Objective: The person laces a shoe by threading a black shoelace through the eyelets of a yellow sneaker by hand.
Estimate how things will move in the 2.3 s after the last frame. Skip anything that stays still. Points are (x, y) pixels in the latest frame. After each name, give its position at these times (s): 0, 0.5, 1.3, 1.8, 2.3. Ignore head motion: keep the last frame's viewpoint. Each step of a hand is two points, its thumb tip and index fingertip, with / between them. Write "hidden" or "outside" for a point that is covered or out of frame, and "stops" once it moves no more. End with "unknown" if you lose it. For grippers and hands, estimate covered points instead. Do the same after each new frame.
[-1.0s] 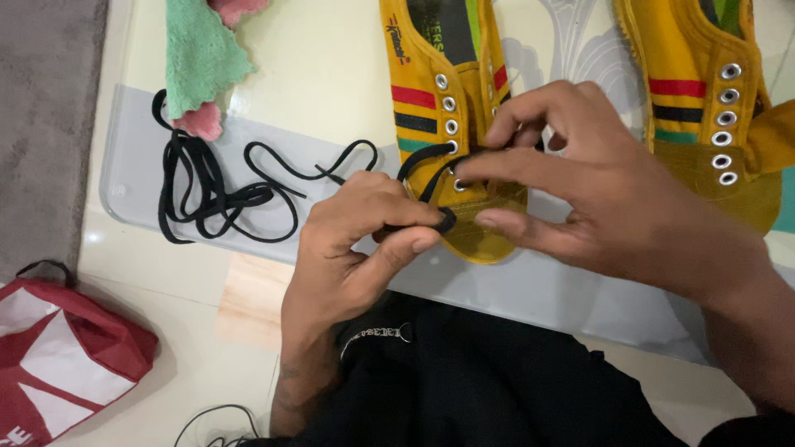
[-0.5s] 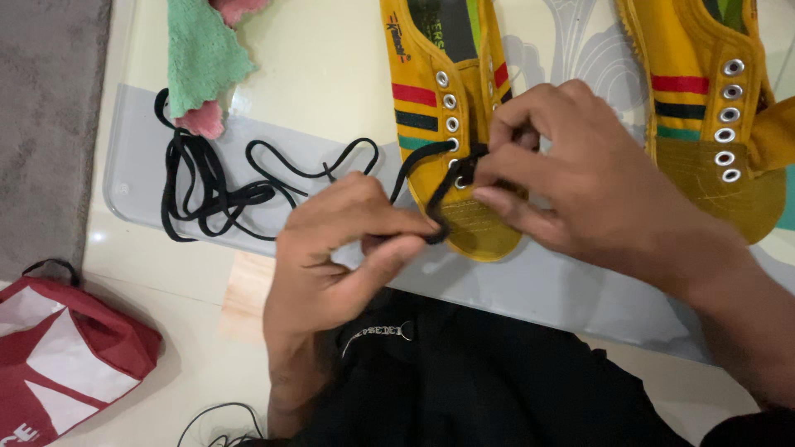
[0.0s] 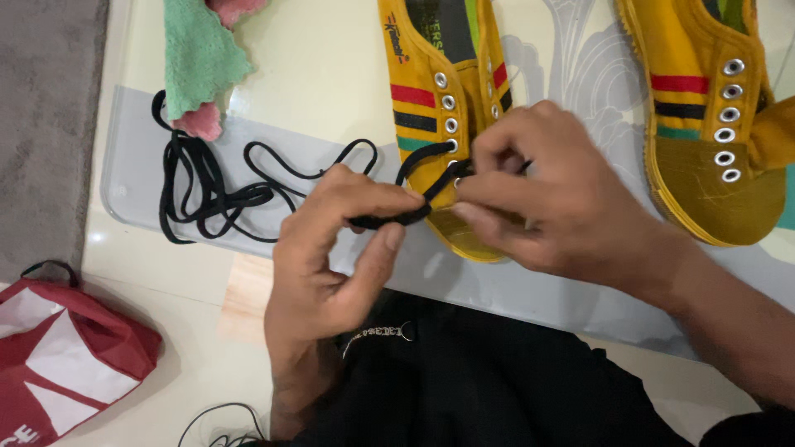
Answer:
black shoelace: (437, 187) (449, 194) (488, 185) (488, 193) (482, 199)
left hand: (398, 228)/(413, 204) (397, 233)/(389, 193) (228, 189)/(283, 196) (383, 159)/(397, 136) (439, 150)/(445, 133)
right hand: (466, 195)/(470, 202) (490, 188)/(489, 175) (524, 225)/(511, 218) (529, 155)/(513, 128) (525, 175)/(533, 177)

